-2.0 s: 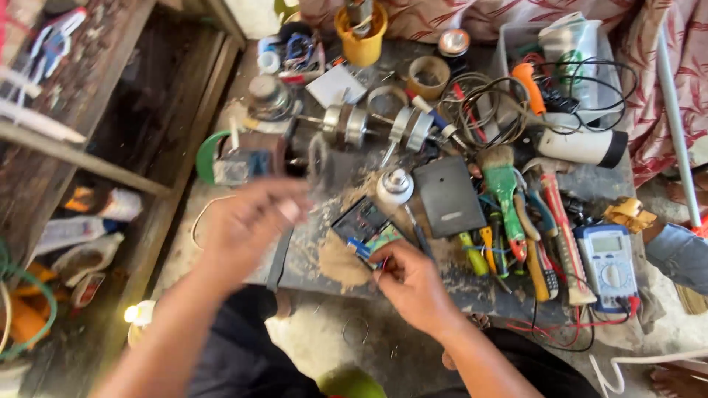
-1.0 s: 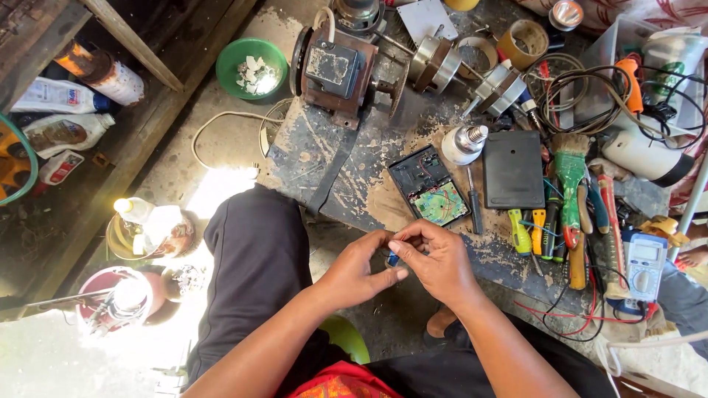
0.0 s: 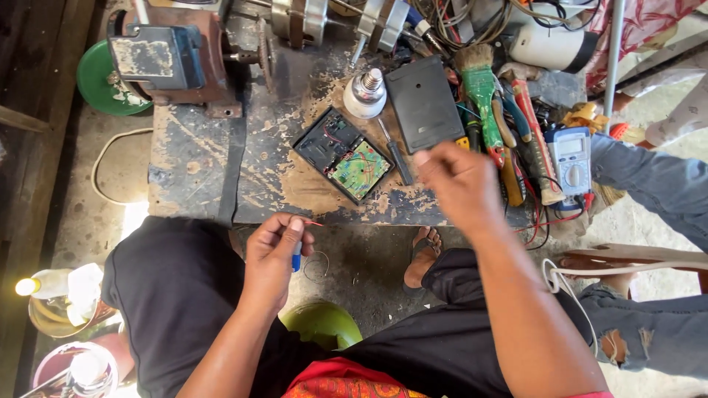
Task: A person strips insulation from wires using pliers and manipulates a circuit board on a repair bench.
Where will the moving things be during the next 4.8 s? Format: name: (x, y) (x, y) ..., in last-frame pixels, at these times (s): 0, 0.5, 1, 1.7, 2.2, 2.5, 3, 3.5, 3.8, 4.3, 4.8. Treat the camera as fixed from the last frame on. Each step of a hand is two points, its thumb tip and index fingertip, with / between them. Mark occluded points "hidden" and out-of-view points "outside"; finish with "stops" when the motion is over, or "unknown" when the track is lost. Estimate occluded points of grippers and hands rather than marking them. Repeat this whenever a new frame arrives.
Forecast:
small blue battery with wires: (297, 258) (298, 258) (300, 262) (302, 266) (303, 267) (302, 268) (300, 267) (290, 264) (268, 263) (243, 255) (234, 248)
yellow-handled cutting pliers: (509, 164) (507, 142) (521, 129) (531, 120) (535, 116) (555, 115) (641, 91) (566, 132) (502, 120) (320, 152) (268, 248)
left hand: (298, 221)/(307, 224) (295, 221)/(305, 223) (297, 225)/(306, 227) (303, 228)/(310, 232) (302, 228)/(311, 232) (302, 228)/(311, 233) (299, 227)/(308, 231) (280, 223)/(290, 227) (258, 220)/(263, 226) (230, 208)/(233, 218) (197, 205)/(210, 219)
right hand: (417, 160)/(417, 171) (505, 178)/(521, 170) (545, 151)/(544, 157) (561, 143)/(550, 148) (576, 137)/(571, 131) (596, 131)/(593, 135) (631, 128)/(652, 118) (546, 165)/(556, 130) (478, 177)/(485, 138) (366, 227)/(360, 161) (325, 277)/(304, 214)

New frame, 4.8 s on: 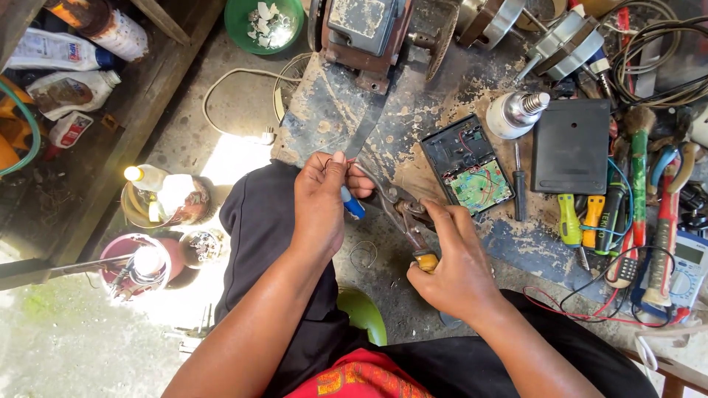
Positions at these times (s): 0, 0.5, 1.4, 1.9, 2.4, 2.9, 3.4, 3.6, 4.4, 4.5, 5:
small blue battery with wires: (352, 205) (358, 206) (364, 210) hidden hidden hidden (355, 229) (354, 230) (354, 232) (354, 232) (360, 227)
yellow-handled cutting pliers: (407, 221) (411, 217) (410, 213) (416, 214) (418, 214) (416, 219) (418, 228) stops
left hand: (337, 151)/(342, 168) (345, 154)/(347, 170) (364, 165)/(362, 177) (375, 176)/(375, 178) (374, 183)/(378, 183) (374, 182)/(380, 191) (376, 183)/(380, 191) (377, 183)/(379, 190) (382, 188)/(381, 192) (382, 189)/(381, 193) (374, 178)/(379, 184)
right hand: (418, 267)/(422, 200) (422, 261)/(431, 198) (417, 254)/(433, 198) (428, 252)/(441, 196) (431, 252)/(443, 195) (429, 262)/(434, 201) (423, 277)/(423, 213) (425, 279)/(424, 218) (434, 293)/(422, 230) (434, 292)/(423, 227) (424, 280)/(422, 215)

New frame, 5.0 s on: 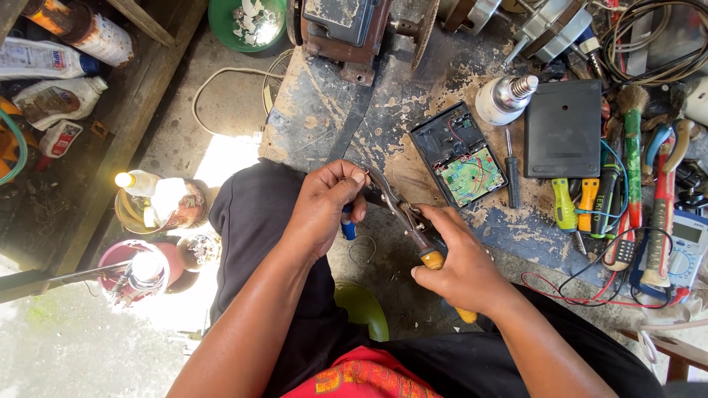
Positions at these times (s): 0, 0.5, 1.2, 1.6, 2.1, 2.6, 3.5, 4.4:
small blue battery with wires: (348, 227) (345, 235) (346, 239) (346, 240) (349, 233) (342, 225) (342, 238) (340, 240)
left hand: (359, 176)/(365, 182) (361, 188)/(364, 193) (361, 188)/(359, 190) (361, 188)/(359, 190) (357, 183)/(360, 184) (362, 184)/(361, 187) (360, 191)/(357, 190) (363, 195)/(360, 196)
right hand: (417, 276)/(412, 211) (415, 267)/(421, 200) (412, 279)/(404, 214) (415, 279)/(402, 216) (413, 280)/(406, 214) (414, 262)/(420, 199) (409, 282)/(400, 221) (410, 282)/(401, 221)

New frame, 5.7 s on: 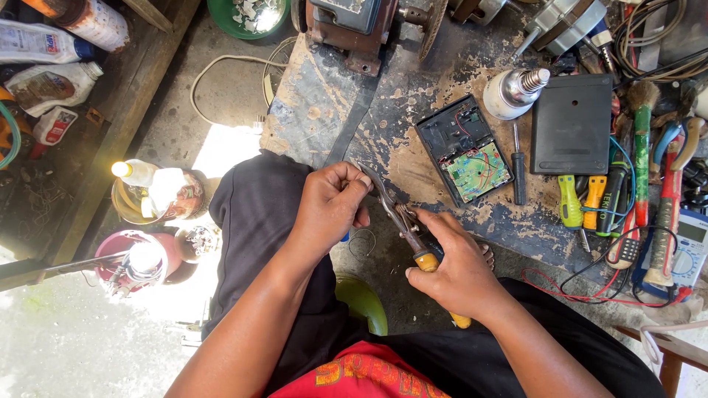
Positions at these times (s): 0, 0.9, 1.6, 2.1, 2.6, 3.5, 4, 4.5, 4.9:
small blue battery with wires: (345, 237) (345, 238) (347, 229) (343, 223) (341, 229) (346, 224) (348, 230) (354, 242) (357, 244)
right hand: (413, 278)/(411, 214) (413, 288)/(404, 227) (416, 284)/(407, 220) (422, 262)/(428, 203) (419, 264)/(420, 207) (416, 274)/(420, 215) (418, 264)/(426, 202) (412, 272)/(413, 213) (417, 278)/(422, 216)

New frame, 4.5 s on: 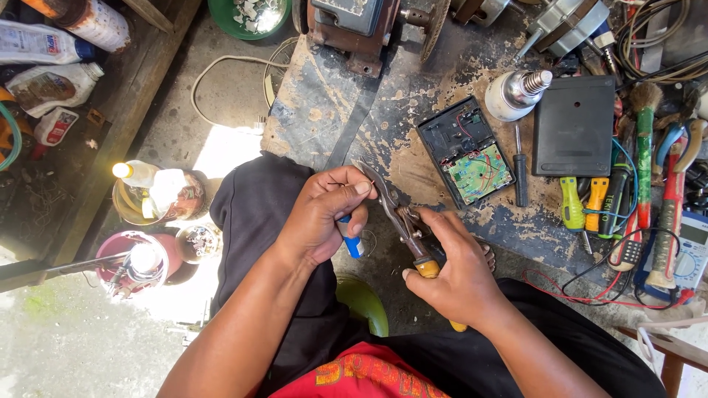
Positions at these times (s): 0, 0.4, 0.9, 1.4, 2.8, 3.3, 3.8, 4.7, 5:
small blue battery with wires: (353, 242) (356, 244) (347, 226) (350, 214) hidden hidden (374, 226) hidden hidden
yellow-handled cutting pliers: (406, 231) (414, 223) (414, 219) (415, 223) (674, 167) (632, 165) (626, 163) stops
open black case with green circuit board: (466, 150) (466, 150) (466, 150) (466, 150) (466, 150) (466, 150) (466, 150) (455, 144) (454, 137)
left hand: (364, 188)/(365, 195) (367, 187)/(372, 193) (366, 184)/(368, 185) (368, 183)/(367, 181) (383, 196)/(388, 183) (390, 201)/(387, 198) (392, 201)/(389, 196) (417, 111)/(416, 101) (423, 123)/(422, 126)
right hand: (411, 272)/(412, 213) (416, 278)/(421, 215) (417, 275)/(422, 214) (417, 274)/(422, 215) (626, 188)/outside (591, 181)/(678, 155) (546, 171)/(557, 150) (430, 196)/(501, 140) (424, 203)/(494, 148)

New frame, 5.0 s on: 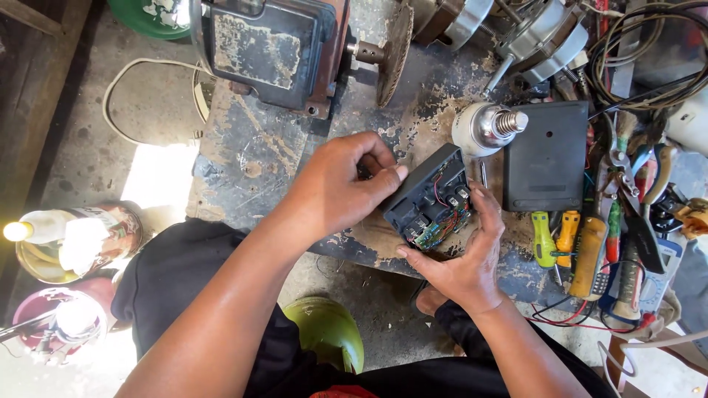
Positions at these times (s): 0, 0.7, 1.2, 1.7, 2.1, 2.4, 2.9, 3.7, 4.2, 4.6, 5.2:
open black case with green circuit board: (431, 201) (430, 195) (432, 195) (430, 199) (427, 204) (423, 203) (414, 190) (413, 194) (406, 216) stops
left hand: (393, 177)/(391, 176) (376, 157)/(382, 162) (378, 156)/(387, 156) (398, 185)/(396, 172) (401, 195)/(395, 182) (394, 190)/(389, 177) (369, 175)/(388, 147) (369, 181)/(391, 162) (369, 182)/(387, 171) (363, 191)/(382, 171) (363, 191)/(382, 178)
right hand: (398, 248)/(477, 193) (398, 238)/(474, 175) (398, 239)/(481, 172) (403, 241)/(466, 176) (404, 247)/(465, 178) (404, 246)/(461, 179) (394, 234)/(450, 174) (395, 238)/(454, 170) (400, 255)/(450, 185) (403, 262)/(439, 186) (417, 256)/(426, 188)

